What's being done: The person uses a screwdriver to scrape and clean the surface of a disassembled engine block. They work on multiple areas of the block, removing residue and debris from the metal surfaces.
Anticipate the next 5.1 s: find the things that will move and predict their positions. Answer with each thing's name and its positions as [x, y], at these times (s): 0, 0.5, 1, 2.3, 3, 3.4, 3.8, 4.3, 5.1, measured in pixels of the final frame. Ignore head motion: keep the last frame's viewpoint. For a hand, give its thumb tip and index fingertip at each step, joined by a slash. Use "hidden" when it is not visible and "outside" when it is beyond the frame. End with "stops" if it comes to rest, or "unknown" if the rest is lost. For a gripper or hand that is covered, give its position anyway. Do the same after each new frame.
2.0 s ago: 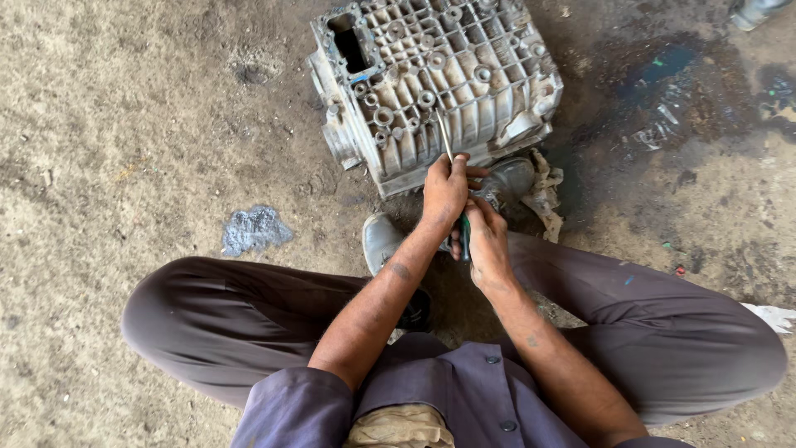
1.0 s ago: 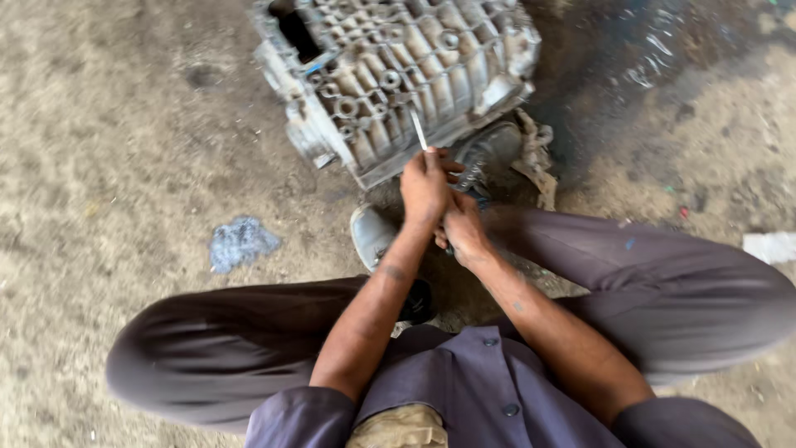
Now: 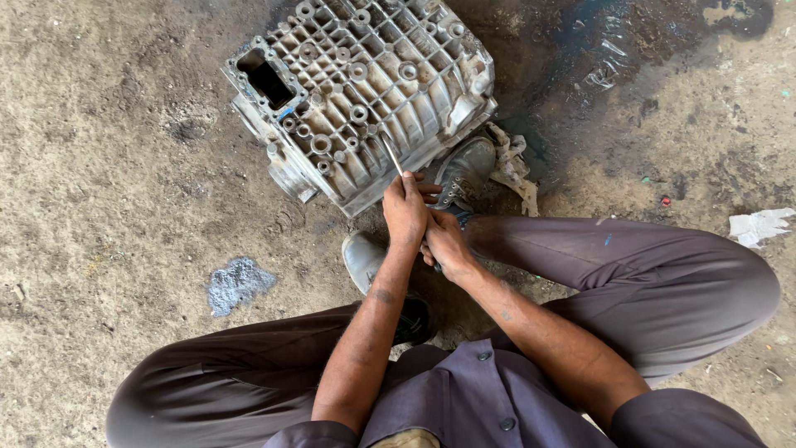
green-handled screwdriver: [413, 203] [414, 203] [413, 198] [420, 189] [426, 175] [424, 175] [427, 173] [442, 197] [397, 190]
left hand: [407, 171]/[421, 178] [410, 170]/[423, 177] [409, 166]/[424, 172] [426, 162]/[426, 141] [438, 156]/[441, 136] [437, 155]/[438, 135] [438, 157]/[436, 137] [404, 159]/[400, 146] [405, 190]/[392, 149]
right hand: [421, 208]/[414, 227] [422, 209]/[416, 229] [423, 210]/[411, 220] [428, 209]/[438, 193] [433, 197]/[441, 175] [434, 198]/[441, 177] [441, 200]/[445, 176] [451, 218]/[448, 183] [410, 205]/[392, 176]

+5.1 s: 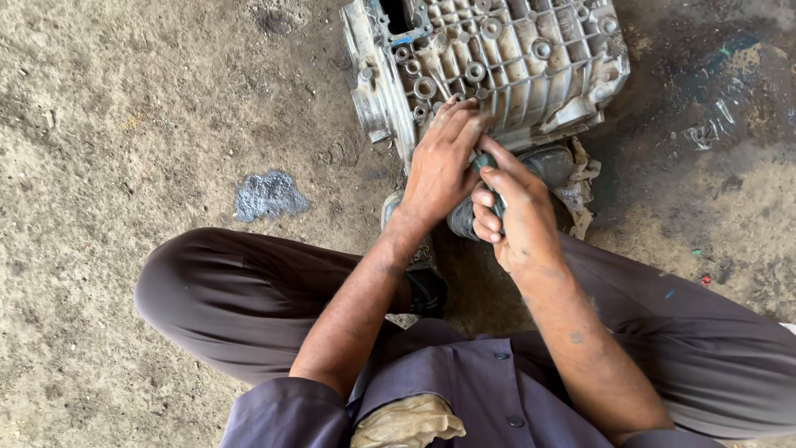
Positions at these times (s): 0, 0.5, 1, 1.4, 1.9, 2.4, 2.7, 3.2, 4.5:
green-handled screwdriver: [476, 154] [475, 152] [476, 156] [476, 154] [475, 141] [469, 125] stops
left hand: [482, 157]/[489, 110] [490, 133]/[484, 124] [482, 144]/[489, 126] [484, 146]/[489, 122] [492, 126]/[488, 108] [493, 110]/[500, 91] [490, 108]/[485, 96] [495, 102]/[483, 94] [497, 103]/[481, 100]
right hand: [489, 174]/[477, 138] [478, 163]/[468, 133] [480, 163]/[473, 137] [477, 163]/[472, 136] [488, 143]/[477, 128] [480, 129]/[473, 101] [478, 131]/[466, 106] [470, 131]/[462, 106] [469, 130]/[462, 104]

